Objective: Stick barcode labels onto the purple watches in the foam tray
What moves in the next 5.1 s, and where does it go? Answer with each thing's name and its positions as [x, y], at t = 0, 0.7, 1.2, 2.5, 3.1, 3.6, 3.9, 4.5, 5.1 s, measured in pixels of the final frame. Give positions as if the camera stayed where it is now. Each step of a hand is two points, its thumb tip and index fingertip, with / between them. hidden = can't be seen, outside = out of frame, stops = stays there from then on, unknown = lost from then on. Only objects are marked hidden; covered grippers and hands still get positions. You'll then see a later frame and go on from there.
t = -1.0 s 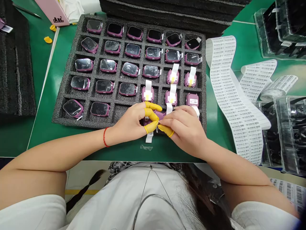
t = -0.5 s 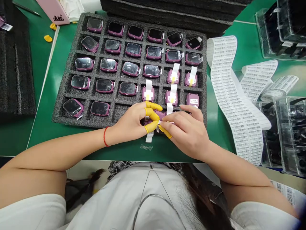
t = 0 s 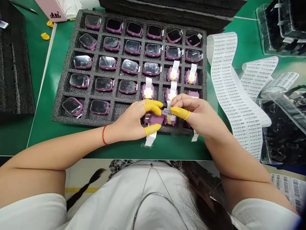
purple watch: [156, 118] [156, 118] [156, 118] [157, 118] [125, 98] [122, 115] stops
purple watch: [128, 87] [128, 87] [128, 87] [128, 87] [128, 87] [128, 87] [128, 87] [126, 82] [156, 119]
small barcode label: [167, 112] [158, 121] [157, 120] hidden hidden hidden hidden hidden hidden
left hand: [156, 124]/[158, 116] [156, 129]/[160, 104] [156, 129]/[160, 104] [160, 131]/[162, 109] [126, 99]/[132, 88] [114, 129]/[128, 111] [120, 126]/[127, 111] [125, 86]/[131, 83] [156, 120]/[160, 111]
right hand: [169, 110]/[173, 114] [161, 118]/[163, 122] [160, 117]/[165, 123] [153, 118]/[162, 114] [177, 100]/[174, 108] [176, 100]/[173, 107] [174, 101]/[172, 107] [175, 99]/[173, 107] [165, 117]/[163, 117]

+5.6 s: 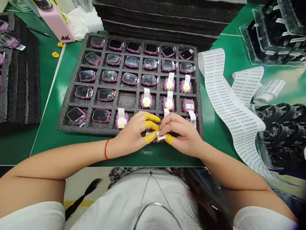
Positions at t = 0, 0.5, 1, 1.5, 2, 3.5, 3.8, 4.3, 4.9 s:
purple watch: [154, 128] [154, 129] [153, 129] [153, 130] [156, 129] [154, 132] stops
small barcode label: hidden hidden hidden hidden [171, 119] [165, 123] [162, 128] [156, 135] [156, 135]
left hand: [158, 134]/[160, 132] [158, 133]/[157, 133] [155, 131]/[154, 133] [156, 131]/[155, 133] [156, 137]/[155, 136] [159, 131]/[156, 141] [158, 143]/[159, 128] [160, 142]/[161, 116] [160, 142]/[162, 117]
right hand: [162, 132]/[161, 137] [159, 135]/[159, 134] [162, 133]/[159, 135] [162, 134]/[158, 136] [174, 118]/[178, 120] [168, 120]/[169, 126] [164, 124]/[166, 129] [160, 132]/[161, 136] [160, 132]/[161, 136]

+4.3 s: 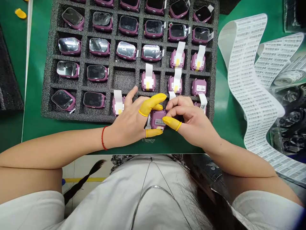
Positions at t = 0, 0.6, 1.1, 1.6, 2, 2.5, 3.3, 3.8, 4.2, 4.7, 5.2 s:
purple watch: [158, 119] [158, 120] [158, 120] [158, 119] [158, 119] [158, 118] [122, 80] stops
purple watch: [126, 51] [126, 51] [126, 51] [126, 51] [126, 51] [126, 51] [126, 51] [126, 48] [160, 104] [163, 114] [161, 113]
left hand: [163, 129]/[167, 100] [163, 130]/[167, 100] [164, 130]/[167, 101] [164, 130]/[167, 100] [163, 129]/[167, 103] [151, 128]/[162, 106] [124, 69]/[123, 75] [124, 55]/[129, 49] [159, 101]/[159, 91] [159, 124]/[163, 119] [158, 117]/[161, 117]
right hand: [164, 118]/[166, 124] [164, 118]/[165, 124] [164, 118]/[165, 123] [163, 118]/[165, 123] [160, 115]/[165, 112] [163, 107]/[166, 113] [180, 94]/[174, 101] [179, 97]/[175, 101] [173, 109]/[174, 101] [168, 119]/[169, 124] [166, 125]/[166, 129]

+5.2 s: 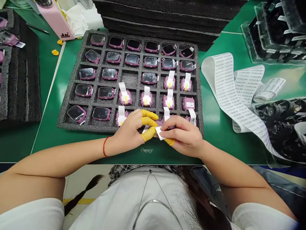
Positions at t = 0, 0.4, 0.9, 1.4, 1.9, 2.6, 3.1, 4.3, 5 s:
small barcode label: hidden hidden hidden hidden hidden [161, 126] [158, 131] stops
left hand: [155, 128]/[157, 128] [155, 130]/[157, 131] [157, 130]/[157, 131] [158, 132]/[158, 132] [158, 131]/[158, 130] [158, 137]/[159, 118] [160, 137]/[160, 117] [160, 136]/[161, 118] [155, 135]/[160, 121]
right hand: [161, 135]/[160, 138] [160, 132]/[158, 131] [161, 134]/[157, 131] [161, 135]/[159, 133] [167, 133]/[166, 137] [163, 124]/[167, 128] [161, 127]/[164, 132] [159, 127]/[163, 124] [167, 115]/[168, 122]

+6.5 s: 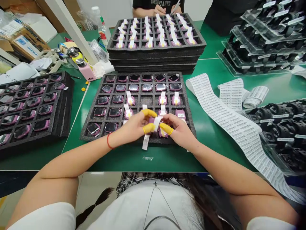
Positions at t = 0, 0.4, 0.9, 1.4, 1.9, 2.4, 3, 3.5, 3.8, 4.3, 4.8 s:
purple watch: [153, 121] [152, 135] [150, 135] [150, 135] [150, 134] [152, 134] stops
small barcode label: hidden hidden hidden hidden [162, 129] [153, 134] [152, 136] stops
left hand: [153, 123]/[156, 115] [153, 138]/[154, 132] [153, 137]/[153, 136] [153, 138]/[153, 137] [152, 141]/[151, 142] [155, 143]/[153, 123] [156, 141]/[154, 123] [156, 142]/[154, 124] [156, 142]/[154, 124] [151, 147]/[156, 125] [153, 142]/[156, 127]
right hand: [160, 126]/[158, 121] [156, 136]/[156, 138] [153, 139]/[152, 138] [155, 137]/[152, 138] [161, 131]/[165, 132] [156, 132]/[158, 135] [155, 134]/[156, 137] [155, 134]/[156, 137] [155, 133]/[157, 136] [149, 132]/[155, 133] [156, 127]/[159, 135]

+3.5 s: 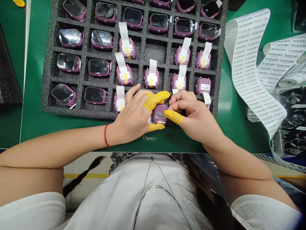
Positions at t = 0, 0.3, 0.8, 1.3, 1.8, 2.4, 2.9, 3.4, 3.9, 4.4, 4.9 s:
purple watch: [160, 114] [160, 113] [161, 113] [162, 114] [155, 45] [154, 48] stops
purple watch: [159, 23] [159, 23] [159, 23] [159, 23] [159, 23] [159, 16] [166, 108] [160, 111] [162, 109] [164, 109] [159, 112]
left hand: [165, 123]/[168, 97] [166, 124]/[168, 97] [156, 128]/[171, 99] [159, 122]/[168, 102] [155, 39]/[156, 42] [159, 21]/[165, 12] [169, 116]/[171, 106] [163, 119]/[166, 116] [161, 116]/[163, 116] [162, 116]/[162, 118] [161, 122]/[166, 94]
right hand: [165, 112]/[167, 117] [166, 112]/[168, 116] [158, 109]/[163, 109] [169, 102]/[171, 114] [191, 92]/[179, 99] [185, 93]/[177, 102] [172, 105]/[174, 104] [171, 121]/[167, 124] [168, 119]/[162, 117] [176, 121]/[172, 127] [179, 102]/[182, 109]

